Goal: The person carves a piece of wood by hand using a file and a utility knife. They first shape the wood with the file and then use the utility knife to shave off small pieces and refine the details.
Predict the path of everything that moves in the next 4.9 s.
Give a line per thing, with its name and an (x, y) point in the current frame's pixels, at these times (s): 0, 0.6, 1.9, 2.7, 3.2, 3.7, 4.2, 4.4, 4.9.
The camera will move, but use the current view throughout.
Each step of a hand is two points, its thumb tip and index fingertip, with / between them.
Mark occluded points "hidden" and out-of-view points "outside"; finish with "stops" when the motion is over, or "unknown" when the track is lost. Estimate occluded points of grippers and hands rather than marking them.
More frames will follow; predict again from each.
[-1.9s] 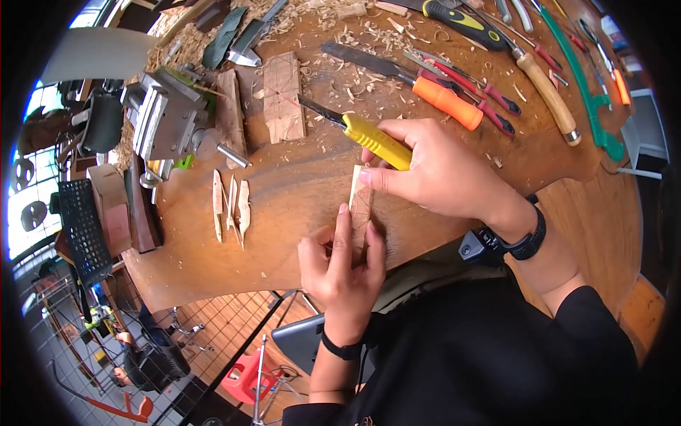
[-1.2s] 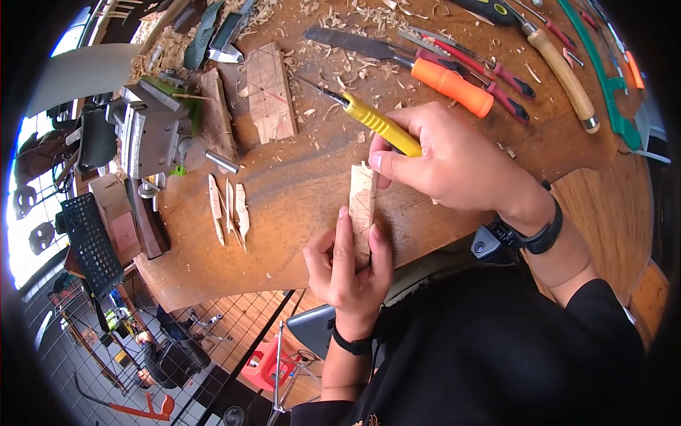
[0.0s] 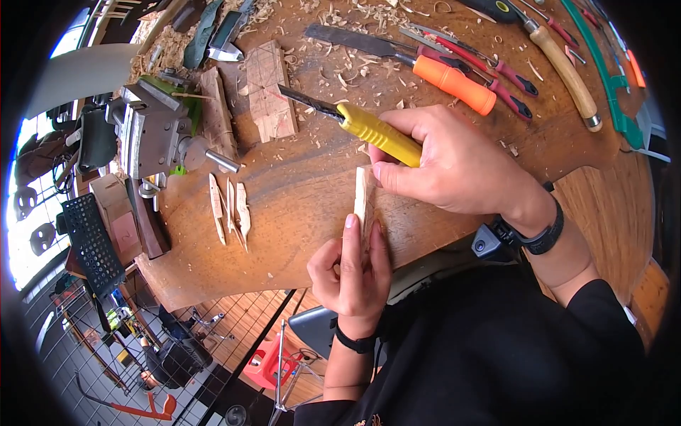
small marked wood piece: (364, 209) (360, 209) (347, 188) (367, 208) (380, 203) stops
yellow utility knife: (368, 129) (368, 135) (390, 133) (456, 206) (456, 181) (463, 199) (455, 188) (476, 200) (467, 180)
left hand: (370, 229)/(348, 215) (367, 228)/(336, 212) (353, 216)/(328, 201) (377, 222)/(345, 210) (371, 232)/(356, 206) (376, 226)/(356, 201) (374, 227)/(360, 200) (373, 231)/(357, 202) (380, 227)/(357, 200)
right hand: (378, 168)/(380, 156) (376, 178)/(369, 155) (376, 173)/(387, 152) (441, 234)/(464, 208) (442, 205)/(475, 189) (445, 231)/(477, 207) (442, 219)/(474, 200) (458, 229)/(491, 212) (448, 206)/(479, 191)

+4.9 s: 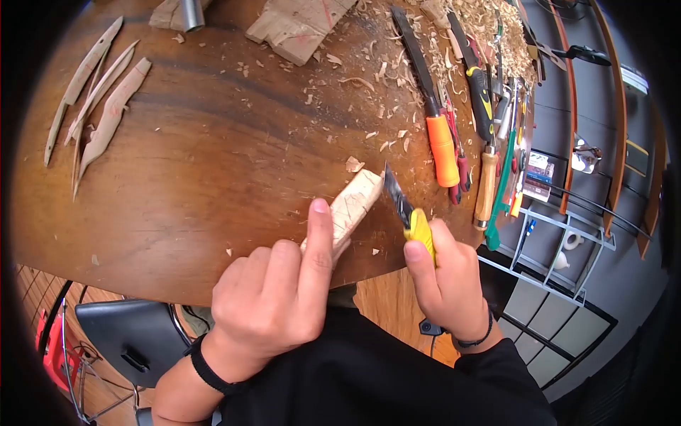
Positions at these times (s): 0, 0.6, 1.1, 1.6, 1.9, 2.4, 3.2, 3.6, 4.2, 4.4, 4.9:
small marked wood piece: (344, 215) (336, 215) (328, 220) (328, 224) (325, 219) (324, 217) (323, 214) (326, 223) (329, 221) (323, 216) (336, 234)
yellow utility knife: (419, 230) (388, 238) (372, 235) (373, 239) (368, 226) (388, 229) (371, 215) (385, 208) (377, 226) (369, 216) (388, 207)
left hand: (310, 244)/(316, 199) (328, 238)/(316, 195) (326, 241)/(313, 196) (324, 242)/(315, 200) (323, 241)/(316, 199) (321, 241)/(311, 197) (322, 237)/(311, 193) (318, 244)/(311, 201) (322, 240)/(321, 197) (318, 236)/(319, 193) (328, 250)/(332, 214)
right hand: (396, 246)/(418, 242) (375, 256)/(403, 252) (364, 255)/(397, 247) (365, 258)/(398, 251) (359, 244)/(395, 243) (382, 244)/(406, 246) (369, 234)/(398, 234) (381, 225)/(404, 231) (377, 243)/(399, 245) (369, 236)/(393, 238) (385, 222)/(402, 230)

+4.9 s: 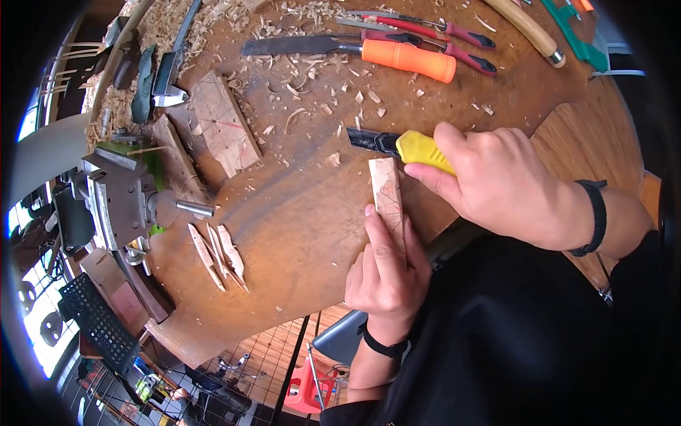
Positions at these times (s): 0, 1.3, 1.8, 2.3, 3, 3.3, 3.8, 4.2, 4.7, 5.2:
small marked wood piece: (389, 209) (294, 272) (295, 282) (315, 257) (344, 216) (341, 216) (349, 223) (337, 216) (326, 207) (330, 203)
yellow utility knife: (419, 149) (318, 172) (306, 153) (331, 70) (353, 60) stops
orange-handled flat file: (351, 48) (351, 48) (351, 48) (351, 48) (349, 11) (347, 13) (419, 42) (435, 226) (413, 227) (401, 222)
left hand: (400, 219)/(364, 205) (309, 297)/(308, 263) (309, 311)/(299, 278) (330, 283)/(305, 265) (346, 239)/(312, 231) (373, 239)/(324, 234) (377, 229)/(323, 227) (381, 223)/(315, 223) (359, 215)/(301, 211) (361, 214)/(307, 208)
right hand: (414, 173)/(453, 155) (352, 196)/(332, 155) (336, 175)/(325, 134) (356, 97)/(349, 67) (394, 29)/(395, 6) (386, 15)/outside (458, 95)/(446, 52) (466, 259)/(449, 225) (456, 268)/(414, 236) (453, 267)/(396, 232)

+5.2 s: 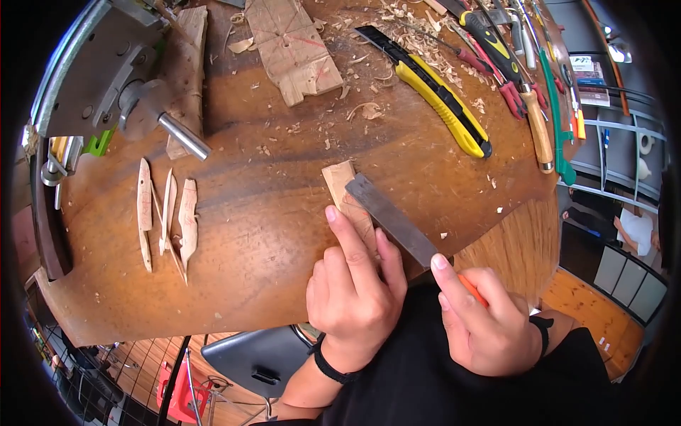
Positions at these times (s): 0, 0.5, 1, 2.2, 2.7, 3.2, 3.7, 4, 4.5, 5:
orange-handled flat file: (422, 251) (444, 255) (436, 255) (423, 260) (419, 264) (424, 270) (424, 271) (414, 258) (430, 270) (412, 264)
right hand: (450, 301)/(435, 259) (446, 291)/(428, 266) (440, 289)/(440, 232) (425, 295)/(431, 245) (417, 295)/(424, 248) (421, 295)/(429, 249) (421, 299)/(428, 255) (418, 294)/(425, 249) (436, 291)/(414, 292) (414, 288)/(422, 259)

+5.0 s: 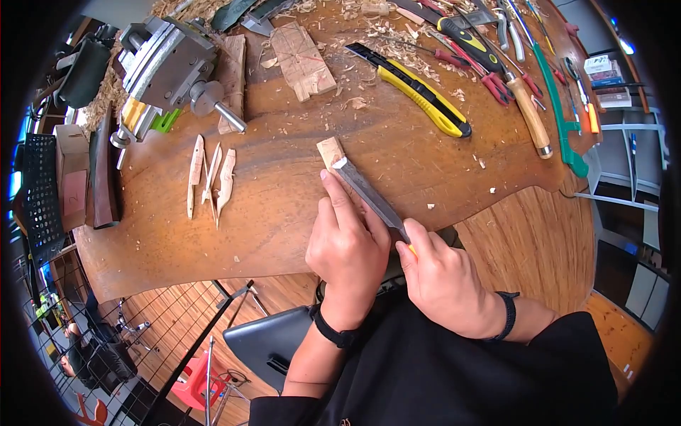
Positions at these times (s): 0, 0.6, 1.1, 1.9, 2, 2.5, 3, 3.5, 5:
small marked wood piece: (343, 182) (346, 182) (340, 180) (359, 188) (354, 187) (356, 187) (341, 208) (359, 182) (367, 188)
yellow utility knife: (415, 89) (415, 89) (415, 89) (415, 89) (415, 89) (415, 89) (415, 89) (415, 89) (420, 192)
orange-handled flat file: (396, 224) (401, 220) (393, 221) (416, 217) (411, 216) (440, 143) (474, 100) stops
left hand: (362, 203)/(321, 169) (363, 197)/(323, 170) (362, 200)/(322, 170) (376, 202)/(340, 175) (374, 200)/(339, 174) (371, 209)/(343, 181) (309, 224)/(359, 194) (356, 217)/(358, 181) (382, 206)/(353, 186)
right hand: (401, 250)/(408, 223) (403, 247)/(414, 234) (394, 245)/(405, 234) (419, 240)/(428, 229) (415, 237)/(426, 226) (445, 170)/(440, 173) (482, 119)/(488, 103) (467, 111)/(469, 98) (403, 207)/(434, 189)

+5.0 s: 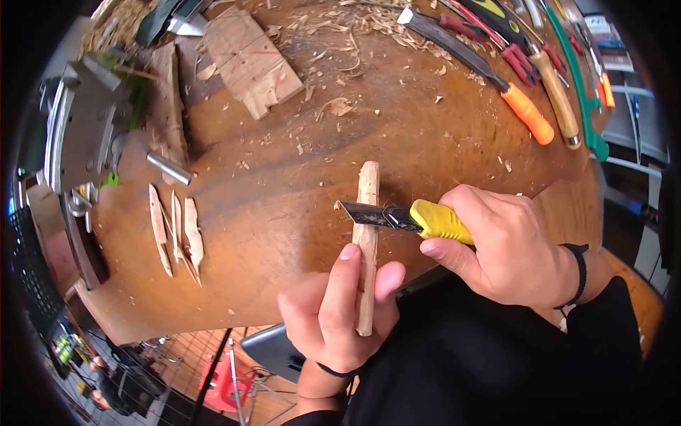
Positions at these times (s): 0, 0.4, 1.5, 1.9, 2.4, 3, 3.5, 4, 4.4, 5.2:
small marked wood piece: (366, 245) (380, 227) (367, 270) (362, 271) (370, 276) (366, 280) (366, 278) (382, 280) (372, 277) (378, 272)
yellow utility knife: (434, 219) (422, 247) (430, 257) (423, 252) (417, 250) (402, 231) (425, 250) (405, 244) (423, 251) (426, 241)
left hand: (388, 266)/(346, 250) (425, 356)/(375, 307) (465, 405)/(408, 373) (453, 403)/(408, 365) (405, 384)/(393, 367) (421, 377)/(396, 364) (446, 347)/(397, 372) (457, 347)/(412, 365) (441, 372)/(391, 364) (465, 333)/(420, 360)
right hand: (416, 253)/(454, 220) (412, 270)/(451, 244) (419, 282)/(459, 254) (405, 276)/(450, 251) (405, 275)/(450, 257) (390, 253)/(438, 242) (412, 275)/(457, 255) (399, 270)/(444, 251) (412, 267)/(456, 253) (413, 266)/(461, 250)

